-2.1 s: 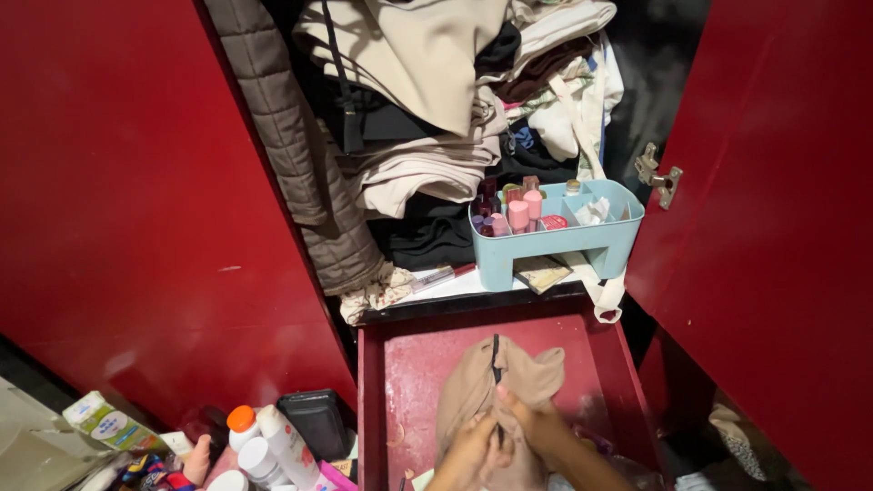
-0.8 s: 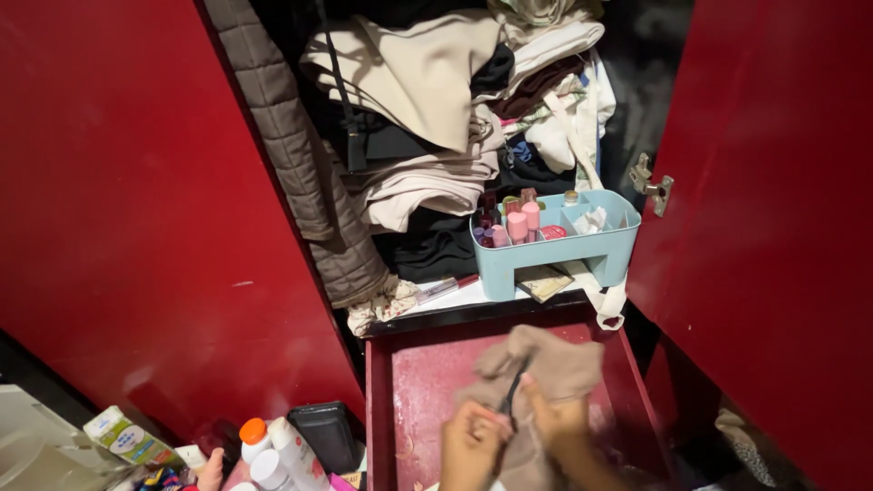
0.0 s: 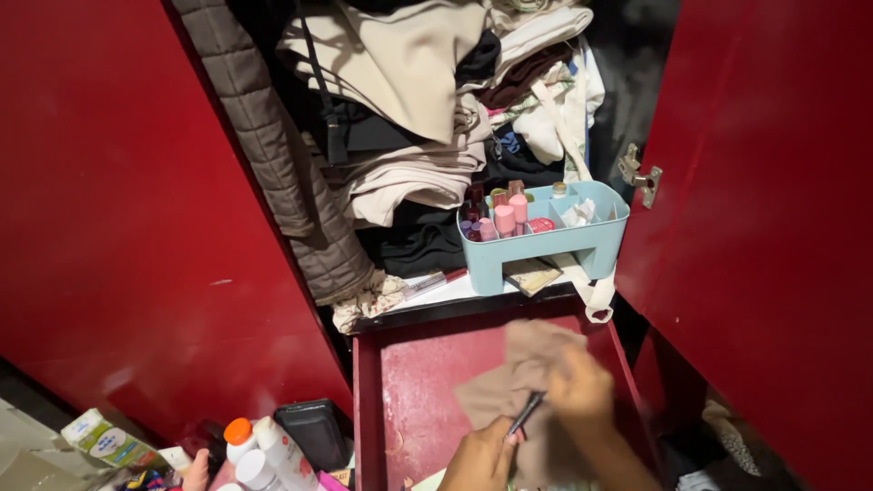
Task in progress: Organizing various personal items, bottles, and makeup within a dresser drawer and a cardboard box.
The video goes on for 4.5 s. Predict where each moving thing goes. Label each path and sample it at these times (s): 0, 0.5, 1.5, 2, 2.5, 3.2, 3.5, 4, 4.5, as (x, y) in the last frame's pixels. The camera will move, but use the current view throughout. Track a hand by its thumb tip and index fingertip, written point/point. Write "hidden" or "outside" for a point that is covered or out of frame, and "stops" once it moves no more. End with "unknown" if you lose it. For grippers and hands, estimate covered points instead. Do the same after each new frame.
brown cloth: (521, 385) (569, 379) (608, 366) (553, 378) (506, 407) (594, 369) (544, 375) (564, 357) (495, 411)
black makeup pencil: (522, 416) (411, 287) (396, 299) stops
green cosmetic spatula: hidden hidden outside (499, 465) (516, 446) (545, 412) (512, 400) (540, 398) (452, 368)
left hand: (511, 437)/(517, 439) (404, 302)/(408, 280) (461, 383)/(464, 370) (504, 468)/(495, 465) (503, 422)/(508, 424) (529, 426)/(534, 426) (500, 414)/(509, 425) (530, 414)/(531, 417) (457, 390)/(459, 372)
right hand: (559, 366)/(562, 354) (593, 338)/(599, 320) (638, 343)/(675, 336) (554, 363)/(582, 338) (507, 414)/(503, 380) (610, 337)/(607, 329) (553, 360)/(532, 373) (559, 361)/(555, 355) (507, 402)/(499, 360)

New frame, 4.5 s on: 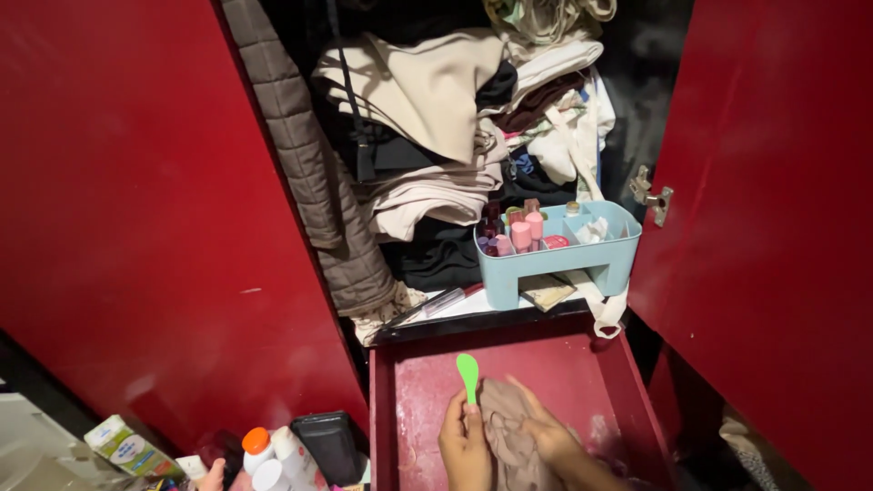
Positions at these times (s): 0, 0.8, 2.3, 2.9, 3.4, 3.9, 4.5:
brown cloth: (507, 430) (514, 455) (598, 438) (568, 426) stops
green cosmetic spatula: (469, 382) (511, 412) (496, 444) (592, 176) hidden hidden hidden
left hand: (472, 404)/(475, 387) (497, 447)/(495, 452) (510, 431)/(499, 433) (503, 428)/(496, 403) (511, 430)/(503, 412) (514, 433)/(508, 416) (511, 433)/(502, 422)
right hand: (520, 419)/(512, 378) (506, 429)/(500, 426) (506, 444)/(494, 414) (614, 155)/(620, 113) (607, 171)/(607, 157) (609, 225)/(605, 220) (595, 225)/(595, 214)

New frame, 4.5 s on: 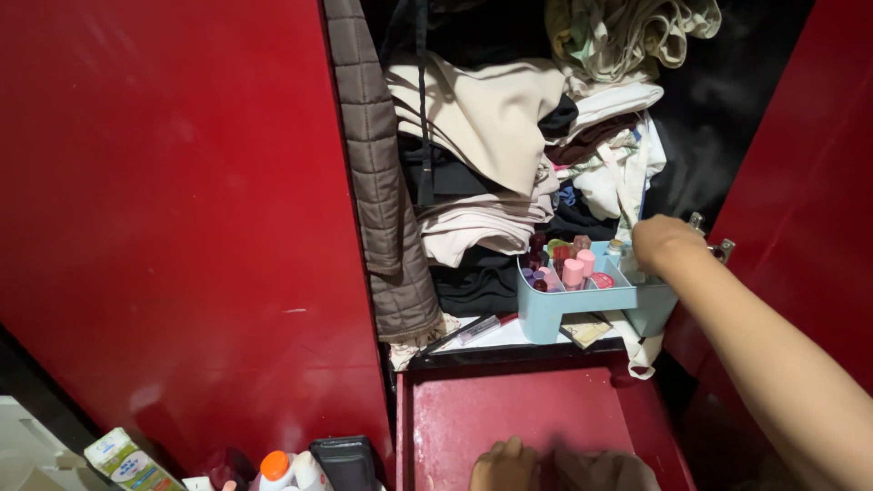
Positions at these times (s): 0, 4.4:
left hand: (539, 471)/(529, 459) (501, 438)/(521, 440)
right hand: (651, 262)/(649, 251) (661, 177)/(661, 172)

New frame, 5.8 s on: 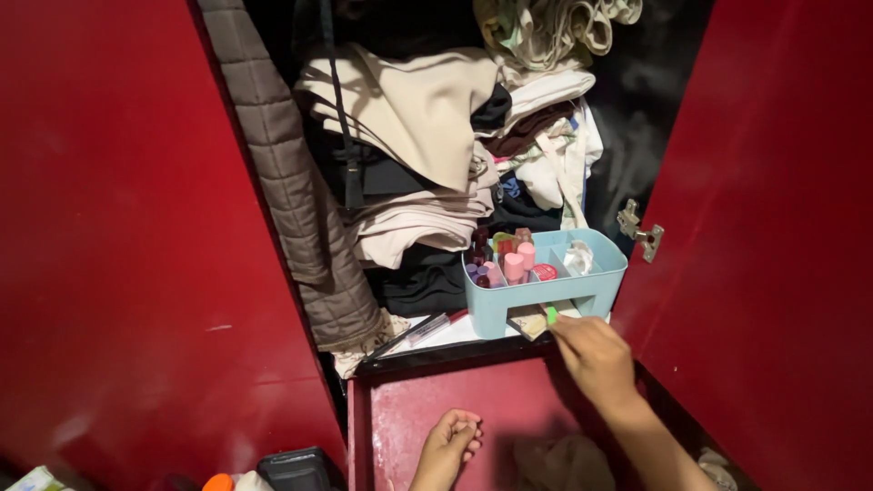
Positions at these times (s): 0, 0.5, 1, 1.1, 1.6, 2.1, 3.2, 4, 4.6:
brown cloth: (562, 464) (562, 464) outside outside outside outside (576, 480) stops
green cosmetic spatula: (551, 315) (541, 341) stops
pink cosmetic spatula: (511, 387) (536, 354) stops
pink powder compact: hidden hidden hidden hidden outside outside (477, 472) (425, 478) outside
peach makeup sponge: hidden hidden hidden hidden outside outside outside outside (506, 429)
pink eyebrow razor: hidden hidden outside outside outside (449, 481) hidden outside outside
left hand: (472, 425)/(476, 421) (458, 426)/(462, 424) outside outside outside outside/(450, 484) (459, 454)/(448, 420) (389, 435)/(412, 417) (404, 424)/(421, 401)
right hand: (556, 333)/(557, 324) (556, 377)/(561, 371) (536, 479)/(530, 468) (541, 466)/(525, 454) (559, 421)/(565, 387) (532, 474)/(511, 439) (501, 458)/(501, 418) outside (516, 440)/(518, 424)

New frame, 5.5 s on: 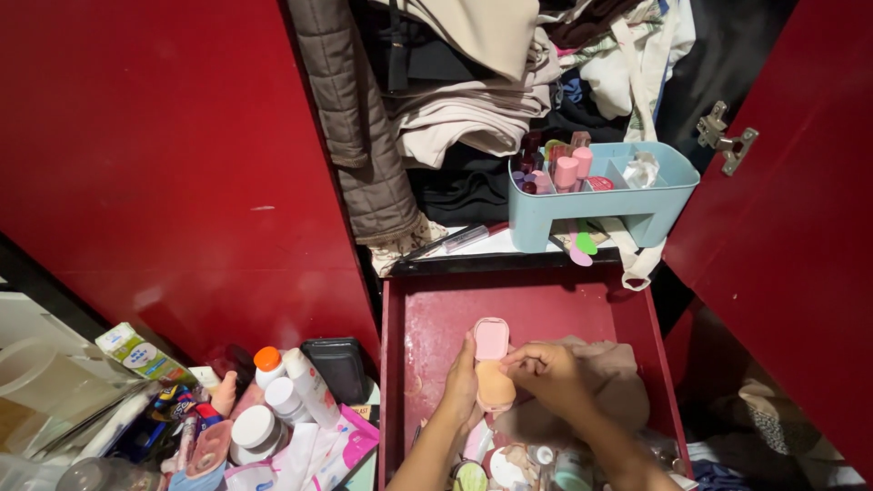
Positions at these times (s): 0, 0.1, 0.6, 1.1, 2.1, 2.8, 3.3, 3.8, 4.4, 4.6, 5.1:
pink powder compact: (492, 363) (491, 363) (472, 383) (483, 385) (500, 359) (508, 353) (507, 358) (541, 379) (559, 381) (538, 380) (369, 401)
left hand: (464, 335)/(500, 338) (456, 332)/(504, 338) (438, 345)/(479, 354) (452, 341)/(521, 372) (490, 345)/(499, 345) (516, 365)/(505, 334) (517, 368)/(506, 340) (545, 397)/(542, 371) (555, 382)/(564, 377) (546, 383)/(549, 375) (384, 382)/(373, 382)
right hand: (505, 370)/(505, 365) (506, 364)/(511, 341) (490, 398)/(483, 368) (493, 413)/(486, 360) (499, 376)/(513, 347) (525, 363)/(527, 339) (526, 361)/(523, 346) (558, 340)/(549, 372) (613, 327)/(583, 362) (584, 327)/(561, 359) (466, 369)/(458, 329)

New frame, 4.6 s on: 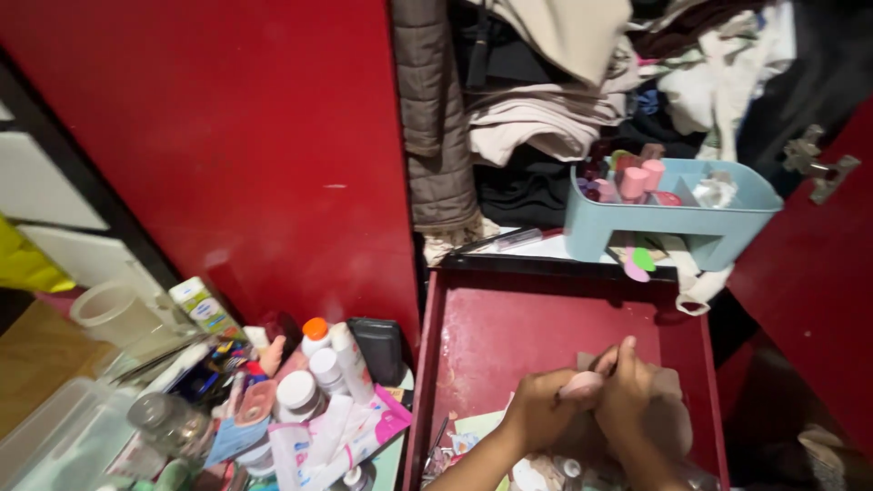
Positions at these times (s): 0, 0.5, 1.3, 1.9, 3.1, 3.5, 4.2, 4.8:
brown cloth: (657, 409) (657, 409) (621, 430) (624, 402) stops
pink powder compact: (582, 386) (414, 378) (327, 420) stops
pale yellow note pad: (479, 428) (479, 428) hidden hidden (527, 395) stops
small yellow scrap: hidden hidden hidden hidden hidden (499, 471) (515, 370) (476, 361)
left hand: (590, 390)/(592, 383) (425, 365)/(413, 364) (533, 420)/(517, 402) (495, 412)/(493, 399) (463, 353)/(462, 349) (488, 349)/(486, 352) (531, 372)/(533, 363) (493, 346)/(494, 345)
right hand: (633, 341)/(603, 370) (505, 365)/(501, 325) (615, 373)/(620, 378) (597, 385)/(593, 374) (515, 463)/(516, 454) (506, 461)/(501, 454) (531, 390)/(524, 379) (540, 450)/(540, 440)

